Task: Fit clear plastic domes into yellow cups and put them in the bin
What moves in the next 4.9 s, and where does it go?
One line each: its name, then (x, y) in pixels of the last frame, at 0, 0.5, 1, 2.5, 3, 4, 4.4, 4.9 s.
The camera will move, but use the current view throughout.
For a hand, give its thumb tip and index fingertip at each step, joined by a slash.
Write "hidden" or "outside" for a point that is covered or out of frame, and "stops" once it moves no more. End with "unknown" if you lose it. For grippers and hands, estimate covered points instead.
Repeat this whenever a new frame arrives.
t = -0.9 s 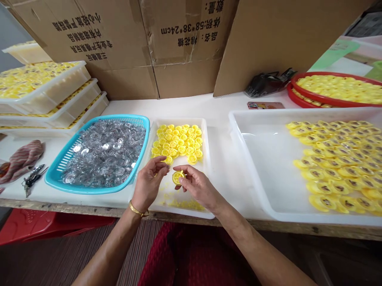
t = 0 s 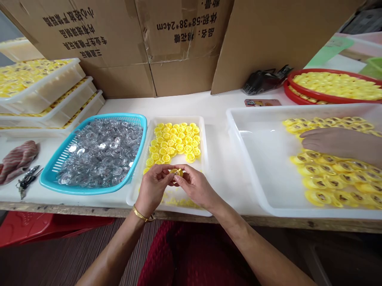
yellow plastic cup: (177, 172) (178, 171) (179, 172) (291, 144) (291, 146) (279, 150) stops
yellow plastic cup: (190, 157) (190, 157) (190, 157) (190, 157) (190, 157) (184, 167) (174, 179) (182, 180)
clear plastic dome: hidden hidden hidden hidden hidden (110, 165) (148, 172) (167, 176)
left hand: (177, 172)/(176, 167) (180, 174)/(174, 173) (181, 176)/(176, 172) (181, 182)/(181, 177) (153, 170)/(156, 169) (114, 164)/(117, 159) (149, 173)/(153, 170) (169, 176)/(173, 173)
right hand: (174, 175)/(171, 167) (177, 176)/(173, 164) (178, 177)/(173, 163) (277, 137)/(274, 137) (291, 136)/(291, 139) (187, 166)/(184, 164) (177, 181)/(175, 175) (181, 183)/(181, 175)

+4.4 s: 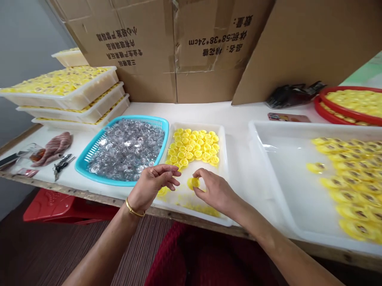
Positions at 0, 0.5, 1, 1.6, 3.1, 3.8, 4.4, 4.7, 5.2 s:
yellow plastic cup: (193, 183) (202, 185) (203, 183) (204, 181) (208, 182) (207, 183) (208, 180) (206, 179) (210, 178)
clear plastic dome: (174, 172) (188, 179) (195, 185) (196, 182) (207, 181) (207, 183) hidden hidden hidden
left hand: (176, 173)/(178, 171) (190, 179)/(193, 177) (195, 189)/(202, 175) (202, 183)/(202, 175) (208, 184)/(206, 179) (209, 186)/(207, 181) (207, 184)/(208, 180) (210, 184)/(205, 174) (213, 185)/(208, 186)
right hand: (196, 186)/(195, 179) (201, 188)/(203, 180) (202, 187)/(204, 179) (203, 186)/(205, 179) (207, 184)/(206, 176) (208, 186)/(204, 175) (209, 180)/(204, 172) (210, 179)/(207, 169) (215, 179)/(213, 173)

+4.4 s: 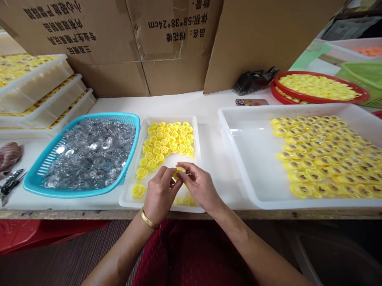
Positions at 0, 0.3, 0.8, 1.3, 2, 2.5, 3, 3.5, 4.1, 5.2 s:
yellow plastic cup: (180, 172) (178, 172) (179, 171) (176, 175) (180, 172) (177, 179) (261, 142) (273, 146) hidden hidden
yellow plastic cup: hidden hidden (189, 151) (189, 151) (189, 151) (189, 151) (189, 151) (189, 151) (189, 151) (180, 174)
left hand: (179, 176)/(180, 173) (182, 176)/(177, 167) (182, 177)/(180, 179) (179, 179)/(174, 183) (170, 172)/(175, 181) (178, 176)/(174, 187) (165, 175)/(170, 178) unknown
right hand: (180, 173)/(176, 165) (181, 171)/(178, 162) (184, 171)/(182, 165) (181, 175)/(180, 167) (184, 165)/(182, 166) (179, 177)/(177, 171) (259, 136)/(259, 134) (271, 139)/(272, 138) (230, 136)/(227, 133) (187, 171)/(180, 169)

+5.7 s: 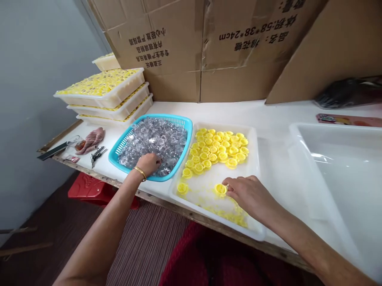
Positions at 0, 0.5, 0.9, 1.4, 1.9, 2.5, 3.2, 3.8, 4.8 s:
yellow plastic cup: (221, 190) (219, 189) (211, 190) (210, 189) (209, 190) (209, 190) (214, 185) (216, 184) (219, 183)
clear plastic dome: hidden hidden hidden hidden (171, 162) (159, 152) (213, 179) stops
left hand: (159, 163)/(161, 167) (167, 164)/(166, 168) (169, 166)/(170, 161) (170, 166)/(176, 163) (171, 164)/(174, 163) (164, 156)/(163, 151) (211, 178)/(213, 171) (215, 178)/(215, 175) (217, 178)/(216, 175)
right hand: (231, 189)/(226, 189) (228, 188)/(229, 193) (222, 191)/(221, 194) (220, 191)/(219, 194) (220, 192)/(219, 195) (219, 191)/(219, 194) (224, 190)/(223, 190) (227, 189)/(225, 188) (230, 186)/(228, 184)

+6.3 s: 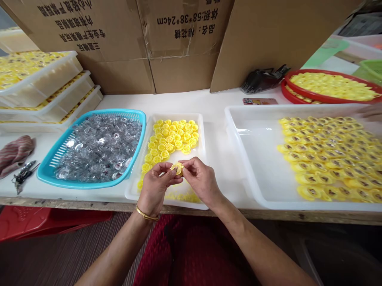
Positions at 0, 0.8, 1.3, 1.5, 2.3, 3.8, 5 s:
yellow plastic cup: (177, 168) (180, 168) (180, 170) (180, 170) (182, 172) (265, 141) hidden
left hand: (180, 169)/(173, 167) (183, 169)/(174, 169) (183, 175)/(181, 173) (183, 176)/(182, 171) (187, 177)/(181, 179) (185, 181)/(180, 182) (176, 174)/(177, 181)
right hand: (182, 168)/(183, 168) (181, 170)/(183, 163) (183, 173)/(186, 167) (184, 172)/(183, 161) (187, 168)/(182, 166) (265, 133)/(267, 135) (244, 129)/(243, 128)

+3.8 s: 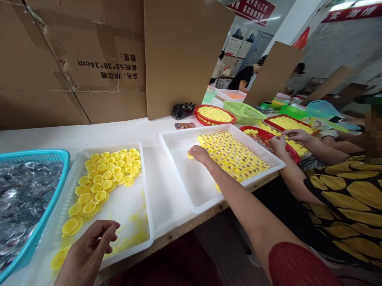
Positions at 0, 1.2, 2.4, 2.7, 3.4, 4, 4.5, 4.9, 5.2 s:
yellow plastic cup: (128, 180) (128, 180) (109, 219) (123, 216) (125, 210) (128, 207) (126, 209) (123, 213) (125, 209)
left hand: (117, 226)/(116, 227) (106, 222)/(110, 228) (62, 243)/(73, 237) (104, 230)/(107, 222) (111, 226)/(109, 231) (105, 228)/(105, 232) (102, 224)/(109, 219) (80, 226)/(92, 216) (40, 238)/(56, 228)
right hand: (189, 150)/(191, 151) (171, 152)/(170, 151) (96, 232)/(93, 223) (116, 226)/(111, 222) (120, 219)/(115, 217) (119, 216)/(118, 213) (111, 220)/(117, 213) (111, 223)/(115, 215) (111, 220)/(113, 211)

